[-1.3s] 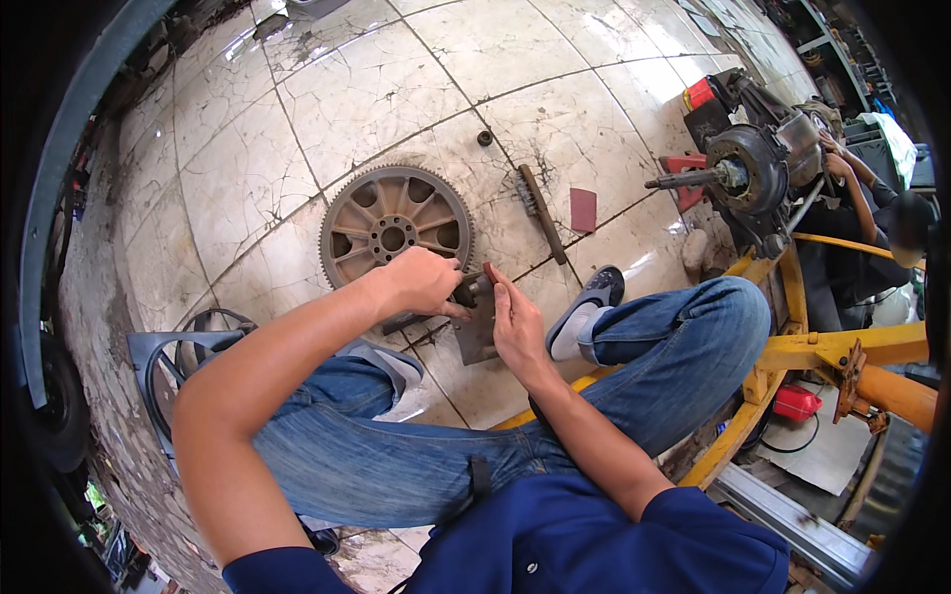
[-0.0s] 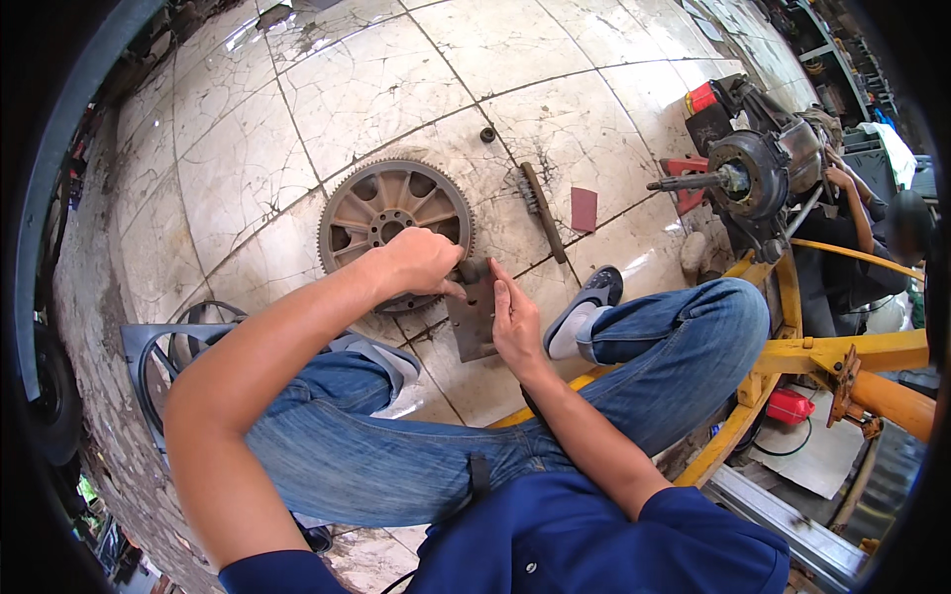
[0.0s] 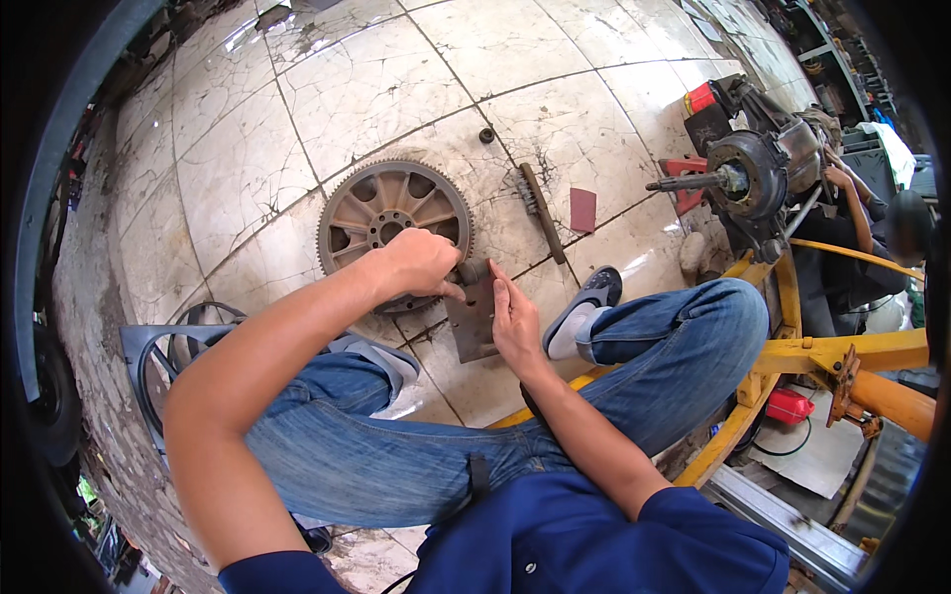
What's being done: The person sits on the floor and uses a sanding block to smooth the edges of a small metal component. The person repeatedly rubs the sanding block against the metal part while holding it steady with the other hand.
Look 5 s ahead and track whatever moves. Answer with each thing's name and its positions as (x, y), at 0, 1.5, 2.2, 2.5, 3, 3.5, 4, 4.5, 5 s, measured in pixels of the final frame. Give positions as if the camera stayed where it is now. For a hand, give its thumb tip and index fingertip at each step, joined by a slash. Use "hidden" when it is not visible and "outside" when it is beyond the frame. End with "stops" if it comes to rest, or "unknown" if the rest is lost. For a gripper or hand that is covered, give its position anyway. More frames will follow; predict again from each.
left hand: (457, 305)/(441, 263) (459, 305)/(451, 261) (475, 292)/(461, 262) (478, 292)/(463, 262) (475, 294)/(463, 266) (474, 288)/(457, 265) (469, 288)/(455, 260) (471, 284)/(453, 253) (465, 296)/(453, 264)

